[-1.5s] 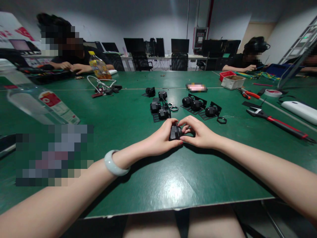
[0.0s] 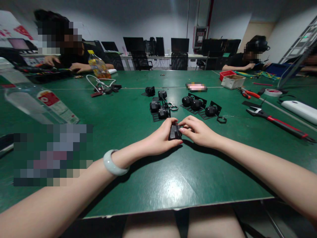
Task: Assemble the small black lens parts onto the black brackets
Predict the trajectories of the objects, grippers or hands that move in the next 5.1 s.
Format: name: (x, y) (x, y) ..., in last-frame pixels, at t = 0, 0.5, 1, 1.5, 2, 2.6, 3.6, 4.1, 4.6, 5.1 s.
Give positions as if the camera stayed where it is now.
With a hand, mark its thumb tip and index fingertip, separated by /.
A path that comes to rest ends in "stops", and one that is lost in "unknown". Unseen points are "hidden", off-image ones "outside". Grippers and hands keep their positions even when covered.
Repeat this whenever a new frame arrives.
right hand: (182, 132)/(178, 128) (184, 135)/(179, 125) (183, 140)/(179, 127) (183, 135)/(178, 128) (182, 134)/(178, 128) (183, 133)/(180, 126) (182, 135)/(179, 129) (182, 133)/(179, 130) (181, 130)/(180, 133) (182, 128)/(180, 131)

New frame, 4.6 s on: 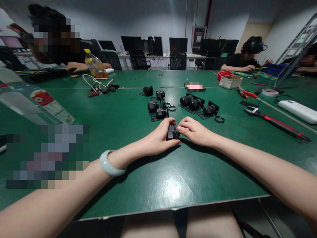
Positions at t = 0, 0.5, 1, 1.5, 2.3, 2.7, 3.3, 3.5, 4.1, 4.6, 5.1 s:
right hand: (179, 130)/(178, 133) (180, 128)/(178, 131) (180, 138)/(175, 127) (179, 135)/(175, 128) (178, 131)/(175, 130) (179, 130)/(176, 126) (181, 140)/(176, 128) stops

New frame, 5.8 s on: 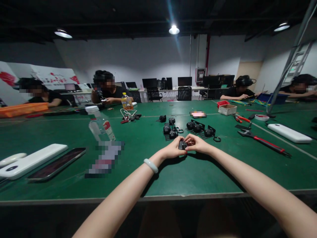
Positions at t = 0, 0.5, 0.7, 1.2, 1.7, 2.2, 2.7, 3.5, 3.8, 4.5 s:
black bracket with lens part: (182, 145) (183, 145) (183, 145) (183, 144) (183, 145) (183, 145) (183, 145) (185, 146) (185, 152) (190, 158)
left hand: (186, 153)/(188, 142) (186, 153)/(187, 143) (186, 152)/(187, 142) (186, 152)/(187, 142) (187, 152)/(187, 143) (186, 152)/(186, 142) (187, 154)/(187, 144) (188, 154)/(189, 144) (185, 160)/(186, 147) (192, 164)/(192, 150)
right hand: (187, 151)/(185, 142) (188, 151)/(186, 142) (189, 151)/(186, 142) (188, 150)/(186, 142) (188, 150)/(186, 142) (188, 150)/(185, 142) (188, 151)/(186, 143) (190, 153)/(186, 144) (190, 157)/(185, 148) (195, 162)/(190, 153)

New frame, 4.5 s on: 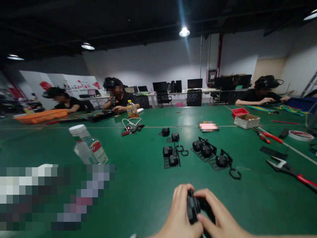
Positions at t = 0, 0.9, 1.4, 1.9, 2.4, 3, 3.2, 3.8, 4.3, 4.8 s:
black bracket with lens part: (193, 207) (198, 191) (209, 203) (209, 214) (210, 189) (207, 187) stops
left hand: (197, 218)/(197, 192) (204, 200)/(202, 181) (218, 217)/(207, 187) (218, 229)/(205, 194) (217, 217)/(212, 186) (218, 211)/(209, 185) (220, 212)/(210, 185) (215, 205)/(212, 181) (215, 206)/(213, 182) (217, 208)/(211, 183)
right hand: (201, 216)/(194, 197) (207, 202)/(202, 187) (220, 219)/(212, 199) (220, 224)/(213, 206) (218, 203)/(215, 188) (215, 201)/(212, 183) (216, 200)/(212, 182) (215, 198)/(211, 181) stops

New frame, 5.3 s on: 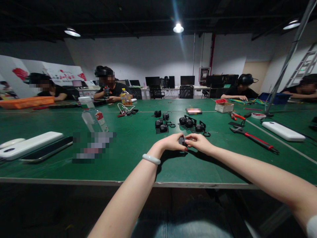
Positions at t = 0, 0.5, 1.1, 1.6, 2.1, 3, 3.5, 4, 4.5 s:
right hand: (187, 143)/(184, 139) (188, 138)/(185, 138) (188, 147)/(185, 138) stops

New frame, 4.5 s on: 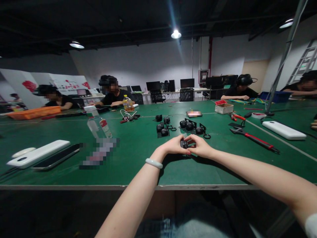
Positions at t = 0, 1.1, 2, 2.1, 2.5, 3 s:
right hand: (188, 151)/(185, 142) (188, 146)/(185, 142) (190, 143)/(186, 141) (190, 146)/(186, 140) stops

